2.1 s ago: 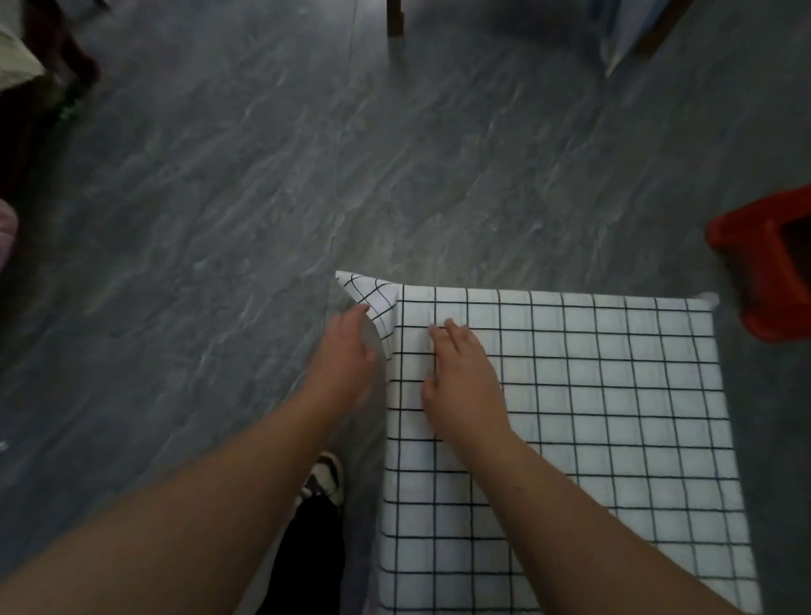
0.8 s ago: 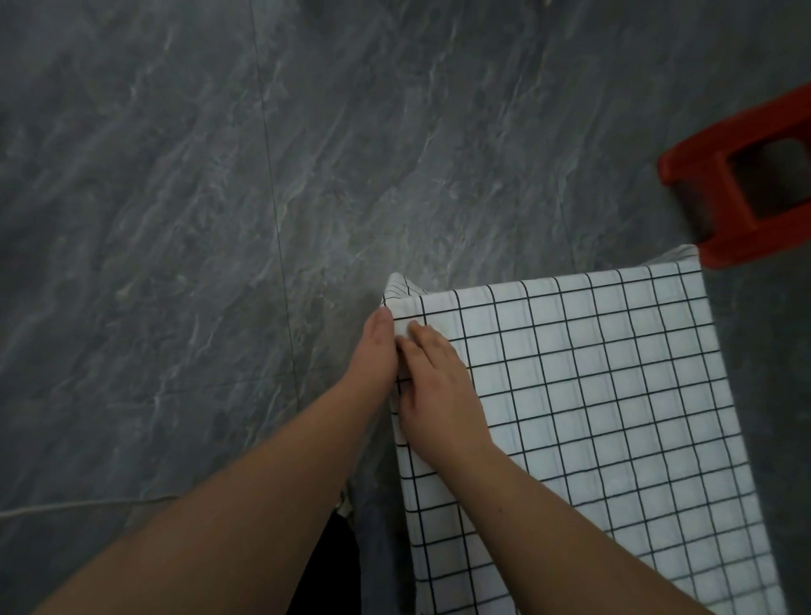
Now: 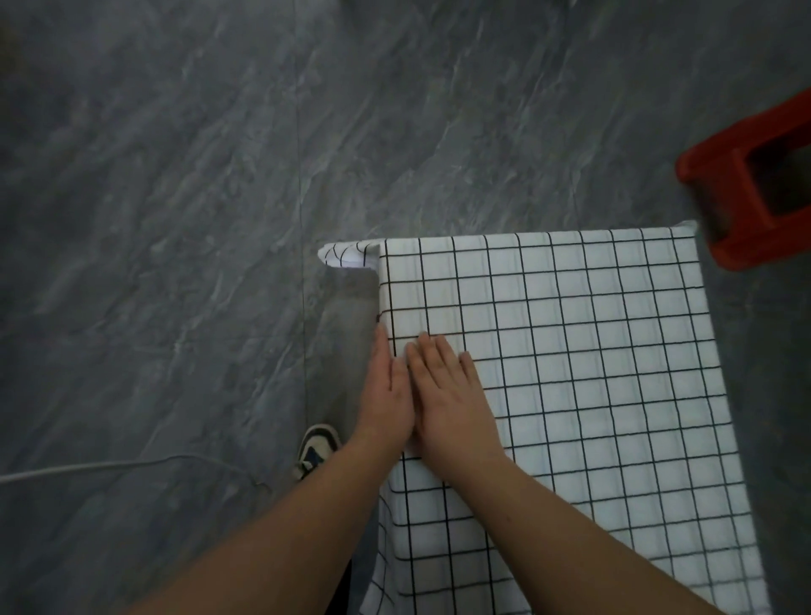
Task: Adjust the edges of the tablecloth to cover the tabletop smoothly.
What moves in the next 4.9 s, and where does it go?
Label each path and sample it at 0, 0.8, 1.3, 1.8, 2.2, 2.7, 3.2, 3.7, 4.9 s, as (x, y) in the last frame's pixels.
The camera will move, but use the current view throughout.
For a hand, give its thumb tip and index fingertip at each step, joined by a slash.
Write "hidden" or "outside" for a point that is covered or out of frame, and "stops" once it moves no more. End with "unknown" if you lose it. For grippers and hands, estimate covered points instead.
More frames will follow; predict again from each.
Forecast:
white checkered tablecloth: (558, 425) (566, 449) (564, 439) (567, 462) (561, 457) (559, 454) (562, 465) (567, 453) (553, 449)
left hand: (399, 356)/(382, 323) (392, 525)/(373, 477) (410, 587)/(388, 530) outside outside outside outside outside/(480, 601) outside
right hand: (405, 402)/(413, 341) (440, 556)/(432, 487) (429, 600)/(426, 533) outside outside outside outside outside/(566, 605) outside

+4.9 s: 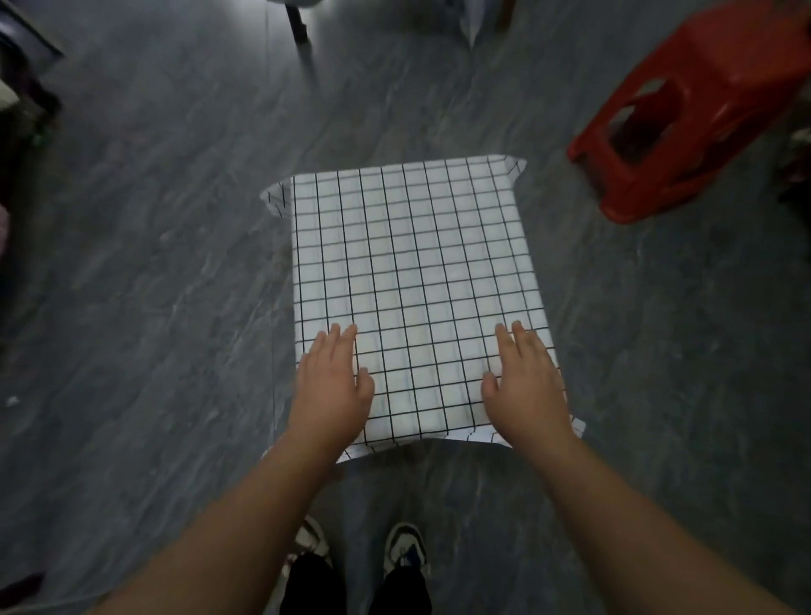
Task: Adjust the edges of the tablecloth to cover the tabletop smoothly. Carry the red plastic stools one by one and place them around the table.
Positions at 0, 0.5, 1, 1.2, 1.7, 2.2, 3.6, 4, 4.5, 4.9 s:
left hand: (362, 367)/(349, 324) outside unknown
right hand: (489, 371)/(505, 326) outside/(789, 294) unknown

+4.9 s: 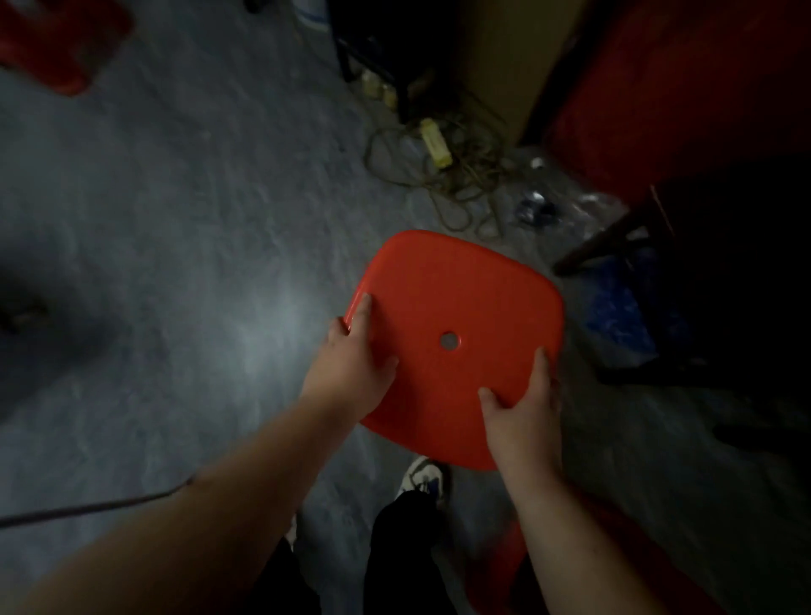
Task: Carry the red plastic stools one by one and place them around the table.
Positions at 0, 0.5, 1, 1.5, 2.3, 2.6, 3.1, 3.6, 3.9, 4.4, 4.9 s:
red plastic stool: (450, 345) (171, 386) outside outside outside stops
red plastic stool: (507, 577) (507, 577) (507, 577) (507, 577) (507, 577) (507, 577) (507, 577) (507, 577) (507, 577) outside outside
left hand: (391, 354)/(362, 288) (16, 467)/outside outside outside outside outside outside outside outside outside outside
right hand: (483, 385)/(546, 341) (122, 431)/(149, 346) outside outside outside outside outside outside outside outside outside

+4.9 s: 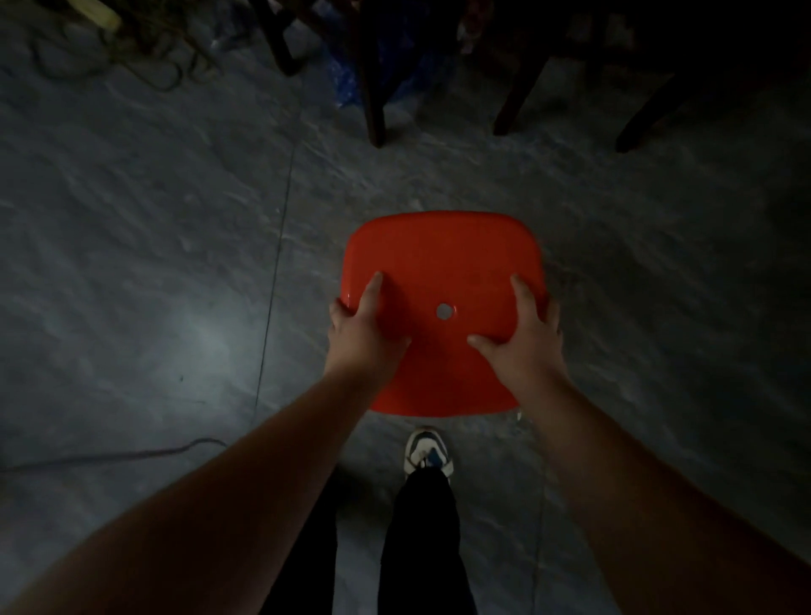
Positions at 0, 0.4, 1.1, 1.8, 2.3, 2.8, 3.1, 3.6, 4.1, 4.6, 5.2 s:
red plastic stool: (444, 312) (389, 287) hidden hidden hidden hidden hidden hidden outside outside outside
left hand: (404, 332)/(374, 266) (286, 350)/(205, 243) unknown
right hand: (470, 335)/(518, 270) (410, 330)/(473, 205) unknown

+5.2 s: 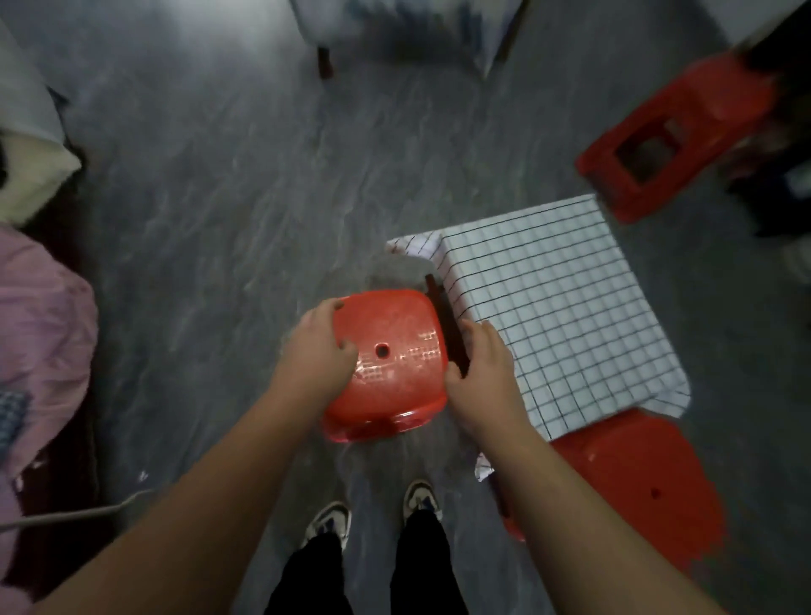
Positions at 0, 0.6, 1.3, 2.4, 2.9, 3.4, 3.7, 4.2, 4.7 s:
left hand: (344, 343)/(339, 304) outside outside outside outside outside outside (731, 87)/(705, 76) (722, 92)/(700, 76)
right hand: (449, 363)/(464, 320) outside unknown

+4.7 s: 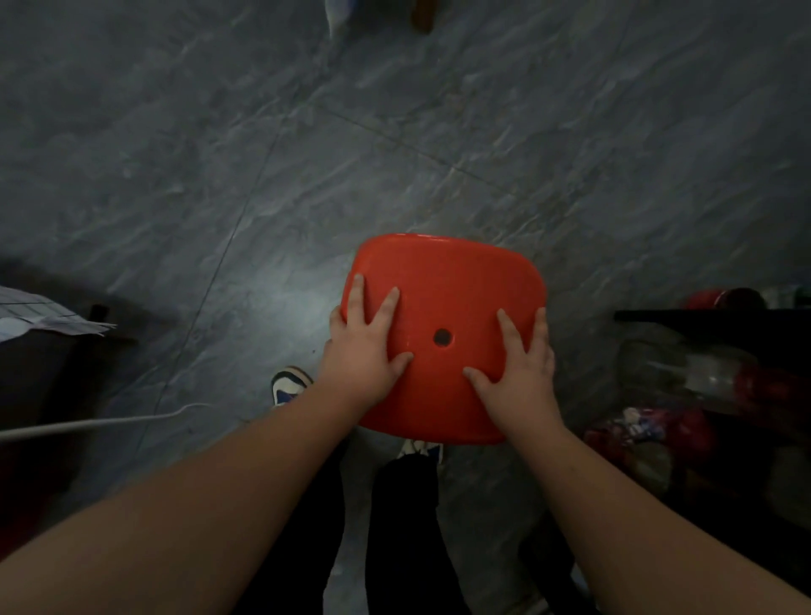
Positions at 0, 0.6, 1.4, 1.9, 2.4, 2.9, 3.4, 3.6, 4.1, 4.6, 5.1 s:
red plastic stool: (442, 339) outside outside outside outside outside outside outside outside outside outside

